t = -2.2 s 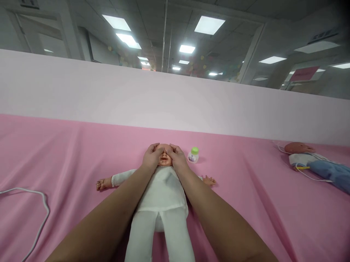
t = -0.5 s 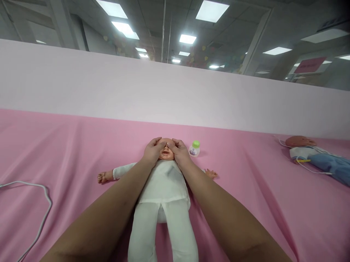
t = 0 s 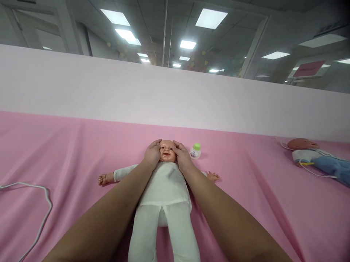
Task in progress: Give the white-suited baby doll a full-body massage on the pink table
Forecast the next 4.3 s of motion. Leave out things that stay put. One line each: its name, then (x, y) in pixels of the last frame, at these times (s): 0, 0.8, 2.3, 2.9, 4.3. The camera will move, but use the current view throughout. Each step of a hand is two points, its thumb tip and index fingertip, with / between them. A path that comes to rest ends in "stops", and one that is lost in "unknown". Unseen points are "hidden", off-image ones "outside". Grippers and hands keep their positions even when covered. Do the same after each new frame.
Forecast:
left hand: (162, 144)/(162, 140) (162, 144)/(162, 140) (162, 143)/(162, 140) (157, 150)/(160, 151) (163, 157)/(156, 146)
right hand: (172, 146)/(173, 141) (172, 146)/(173, 141) (173, 143)/(172, 141) (171, 149)/(173, 146) (163, 158)/(170, 147)

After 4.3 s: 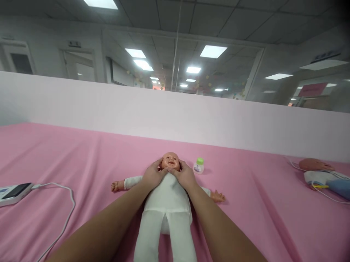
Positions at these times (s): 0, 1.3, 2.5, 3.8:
right hand: (168, 169)/(175, 159) (176, 165)/(176, 161) (176, 165)/(174, 162) (173, 169)/(176, 165)

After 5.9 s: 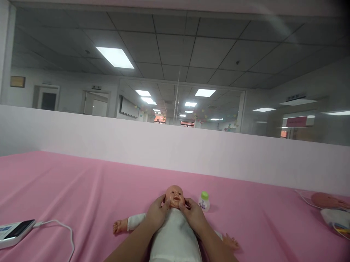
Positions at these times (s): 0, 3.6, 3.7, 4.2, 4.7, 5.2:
right hand: (180, 203)/(179, 200) (183, 203)/(183, 199) (183, 203)/(183, 199) (185, 202)/(185, 200) (209, 201)/(209, 188) (206, 203)/(205, 189)

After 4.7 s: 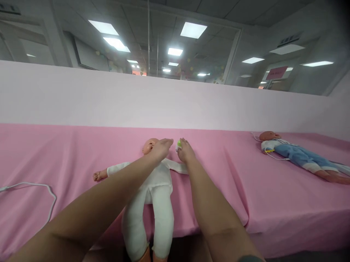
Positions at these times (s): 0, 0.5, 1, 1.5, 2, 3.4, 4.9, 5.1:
right hand: (181, 149)/(181, 139) (178, 151)/(178, 141) (137, 164)/(135, 146) (128, 177)/(132, 154) (131, 172)/(137, 151) (149, 207)/(138, 191) (162, 170)/(156, 161) (150, 205)/(136, 193)

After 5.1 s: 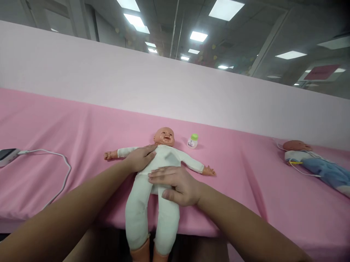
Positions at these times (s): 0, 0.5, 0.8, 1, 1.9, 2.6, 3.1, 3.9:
left hand: (157, 154)/(159, 146) (157, 157)/(157, 148) (157, 195)/(173, 179) (165, 189)/(174, 169) (155, 155)/(154, 147) (162, 197)/(173, 177) (165, 159)/(167, 149) (156, 151)/(158, 146)
right hand: (163, 196)/(147, 180) (171, 162)/(171, 151) (173, 162)/(171, 153) (173, 162)/(171, 154) (160, 183)/(153, 168) (173, 160)/(172, 154) (175, 159)/(173, 157) (168, 163)/(168, 152)

